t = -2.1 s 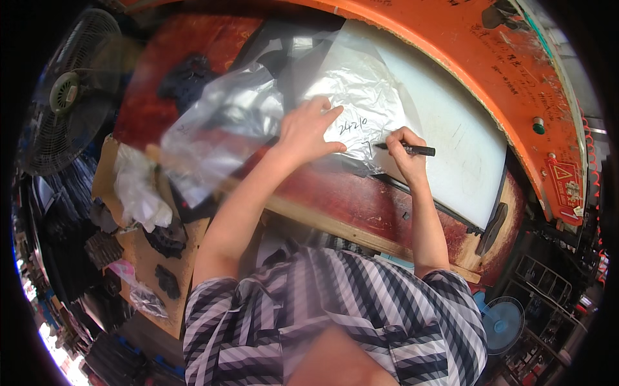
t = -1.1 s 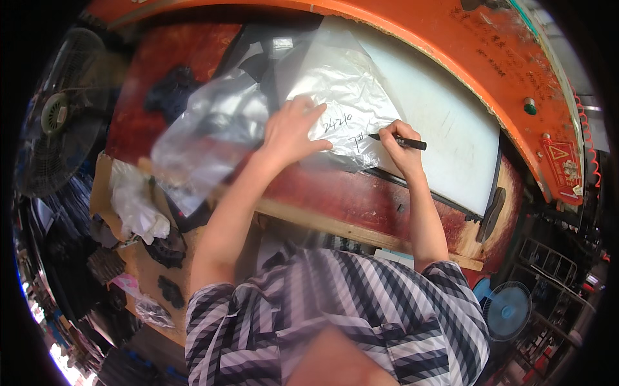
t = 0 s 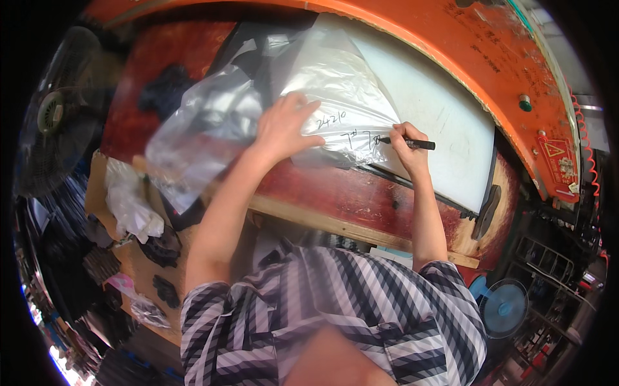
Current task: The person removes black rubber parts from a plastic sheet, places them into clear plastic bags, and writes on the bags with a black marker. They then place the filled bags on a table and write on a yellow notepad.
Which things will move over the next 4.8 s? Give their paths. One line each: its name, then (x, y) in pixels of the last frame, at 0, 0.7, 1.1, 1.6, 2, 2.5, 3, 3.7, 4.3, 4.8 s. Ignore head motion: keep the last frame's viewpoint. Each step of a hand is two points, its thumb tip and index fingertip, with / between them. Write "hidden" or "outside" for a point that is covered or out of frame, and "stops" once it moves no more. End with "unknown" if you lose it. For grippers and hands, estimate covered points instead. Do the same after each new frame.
black marker: (409, 143) (398, 108) (242, 187) (153, 285) (120, 313) (167, 283) (170, 235) hidden hidden hidden
clear plastic bag with handwriting: (335, 95) (213, 132) (138, 266) (146, 298) (114, 266) stops
clear plastic bag with handwriting: (203, 133) (203, 133) (203, 133) (203, 133) (203, 133) (203, 133) (203, 133) (203, 133) (324, 154) (214, 154)
left hand: (317, 140)/(317, 104) (209, 189)/(208, 189) (152, 312)/(151, 311) (128, 319)/(124, 309) (88, 341)/(85, 275) (144, 290)/(161, 253) (163, 237)/(166, 232) (141, 291)/(139, 286) (160, 218)/(159, 204) (133, 305)/(141, 274)
right hand: (392, 135)/(399, 142) (397, 89)/(390, 106) (215, 176)/(227, 175) (137, 282)/(146, 266) (107, 314)/(120, 299) (162, 297)/(159, 290) (144, 234)/(142, 222) (120, 271)/(110, 253) (246, 206)/(209, 184) (158, 162)/(163, 150)

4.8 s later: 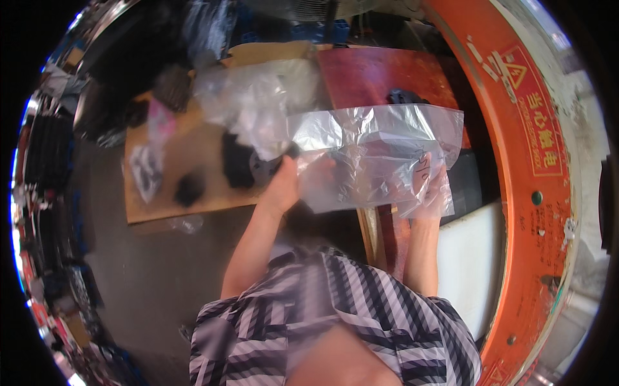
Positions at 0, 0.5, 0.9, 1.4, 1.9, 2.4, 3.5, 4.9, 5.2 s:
clear plastic bag with handwriting: (375, 157) (303, 180) (233, 163) (278, 194) (385, 163) (373, 131) (384, 140) (240, 154) (180, 168)
stack of black rubber parts: (408, 100) (408, 100) (408, 100) (408, 100) (408, 100) (433, 118) (430, 109) (287, 220) (262, 206)
left hand: (300, 153)/(325, 154) (274, 155)/(278, 159) (163, 174)/(167, 176) (269, 178)/(267, 162) (398, 122)/(397, 126) (423, 116)/(412, 114) (421, 89)/(430, 101) (196, 127)/(196, 120) (222, 201)/(219, 190)
right hand: (423, 167)/(419, 160) (362, 156)/(359, 157) (323, 127)/(322, 138) (299, 144)/(301, 154) (469, 129)/(473, 136) (438, 125)/(446, 137) (463, 137)/(441, 137) (291, 193)/(271, 200) (256, 162)/(246, 172)

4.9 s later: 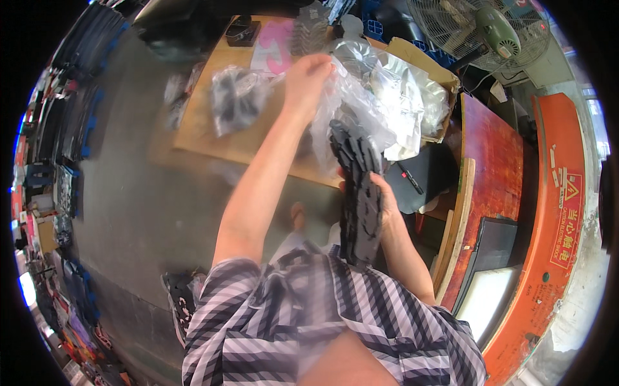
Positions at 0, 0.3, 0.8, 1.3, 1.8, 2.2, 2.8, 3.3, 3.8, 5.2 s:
clear plastic bag with handwriting: (348, 114) (291, 87) (279, 88) (453, 144) (506, 204) (491, 203) (502, 177) (477, 185) (479, 183) (486, 187)
stack of black rubber parts: (359, 193) (335, 169) (322, 152) (418, 157) (489, 203) (478, 203) (482, 176) (467, 180) (470, 184) (473, 185)
left hand: (329, 65)/(329, 59) (313, 142)/(314, 130) (275, 159)/(273, 139) (375, 144)/(375, 138) (464, 223)/(464, 221) (498, 243)/(496, 238) (497, 132)/(500, 134) (473, 192)/(453, 205) (482, 191)/(470, 203) (472, 217)/(471, 214)
right hand: (372, 173)/(343, 168) (347, 129)/(329, 131) (329, 116)/(311, 117) (462, 155)/(457, 146) (510, 214)/(507, 211) (496, 214)/(494, 221) (514, 240)/(506, 242) (472, 204)/(481, 188) (495, 203)/(498, 203) (490, 194)/(492, 187)

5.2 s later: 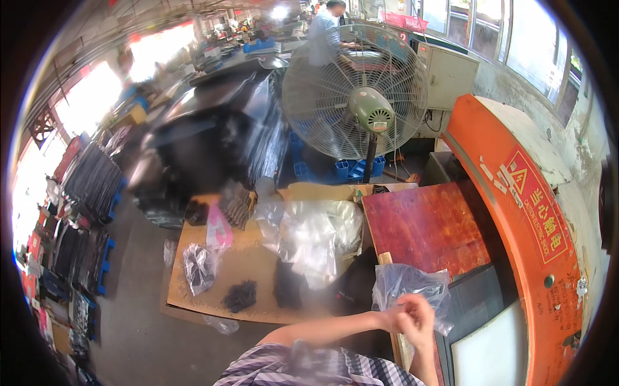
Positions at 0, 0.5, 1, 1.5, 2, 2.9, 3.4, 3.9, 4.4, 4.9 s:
clear plastic bag with handwriting: (411, 294) (411, 291) (410, 290) (411, 292) (411, 290) (409, 290) (412, 286) (416, 285) (224, 268) (195, 268)
stack of black rubber parts: (411, 291) (411, 289) (408, 287) (413, 291) (411, 287) (408, 287) (413, 283) (417, 286) (220, 272) (193, 268)
left hand: (416, 330)/(419, 324) (414, 318)/(423, 313) (416, 304)/(416, 302) (388, 305)/(388, 301) (419, 310)/(417, 308) (407, 317)/(416, 307) (405, 303)/(407, 298) (357, 320)/(356, 299) (208, 289)/(201, 273) (197, 290)/(188, 281)
right hand: (401, 311)/(402, 300) (415, 322)/(416, 320) (432, 305)/(420, 298) (427, 313)/(429, 314) (431, 318)/(432, 315) (418, 318)/(421, 320) (414, 306)/(411, 304) (444, 286)/(443, 282) (240, 256)/(236, 254) (295, 289)/(296, 288)

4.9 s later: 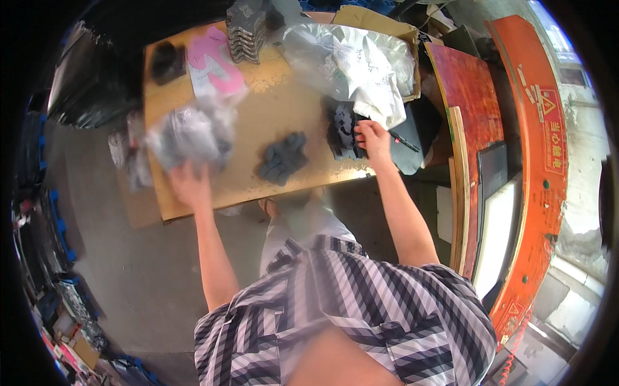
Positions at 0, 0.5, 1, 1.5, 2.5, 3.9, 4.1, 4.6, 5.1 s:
clear plastic bag with handwriting: (324, 56) (332, 59) (369, 102) (346, 132) (225, 234) (226, 176) (217, 174) (249, 167) (252, 145)
clear plastic bag with handwriting: (192, 137) (150, 151) stops
stack of black rubber parts: (190, 139) (154, 151) stops
stack of black rubber parts: (343, 130) (343, 130) (343, 130) (343, 130) (343, 130) (343, 130) (328, 100) (345, 106) (343, 126)
left hand: (206, 167)/(188, 160) (292, 118)/(284, 112) (338, 80)/(325, 75) (328, 143)/(330, 142) (160, 246)/(168, 259) (274, 187)/(260, 192) (250, 186)/(248, 189) (244, 158)/(244, 153) (236, 101)/(240, 106)
right hand: (361, 125)/(358, 124) (360, 78)/(361, 78) (396, 140)/(396, 135) (395, 158)/(394, 154) (346, 188)/(345, 189) (308, 137)/(327, 101) (321, 130)/(330, 97) (348, 113)/(353, 91) (371, 158)/(365, 117)

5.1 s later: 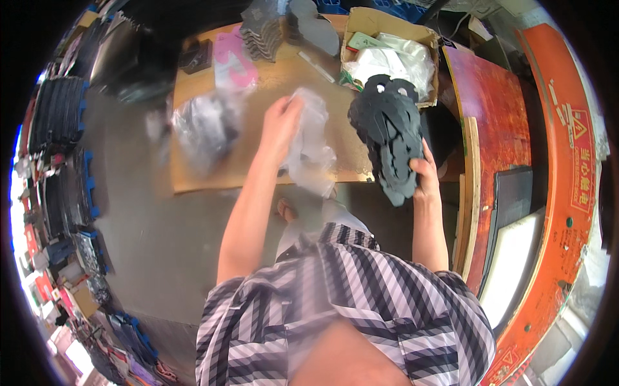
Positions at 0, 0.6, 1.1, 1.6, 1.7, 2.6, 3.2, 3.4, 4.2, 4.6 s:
clear plastic bag with handwriting: (309, 143) (294, 140) (303, 119) (309, 133) (315, 138) (319, 163) (322, 175) (332, 169) (319, 160) (318, 159)
stack of black rubber parts: (389, 137) (337, 149) (329, 160) (346, 132) (340, 132) (337, 137) (324, 133) (333, 131) (340, 138) (334, 143)
left hand: (302, 102)/(304, 108) (302, 108)/(297, 110) (292, 156)/(273, 132) (317, 177)/(314, 161) (329, 185)/(326, 169) (282, 215)/(277, 199) (334, 172)/(343, 177) (317, 169)/(339, 177) (345, 176)/(344, 169) (332, 167)/(337, 167)
right hand: (410, 166)/(407, 131) (346, 164)/(342, 136) (333, 167)/(327, 147) (346, 138)/(346, 131) (343, 136)/(345, 129) (415, 122)/(406, 120) (335, 182)/(337, 170) (323, 191)/(325, 171) (291, 187)/(290, 170) (337, 185)/(341, 183)

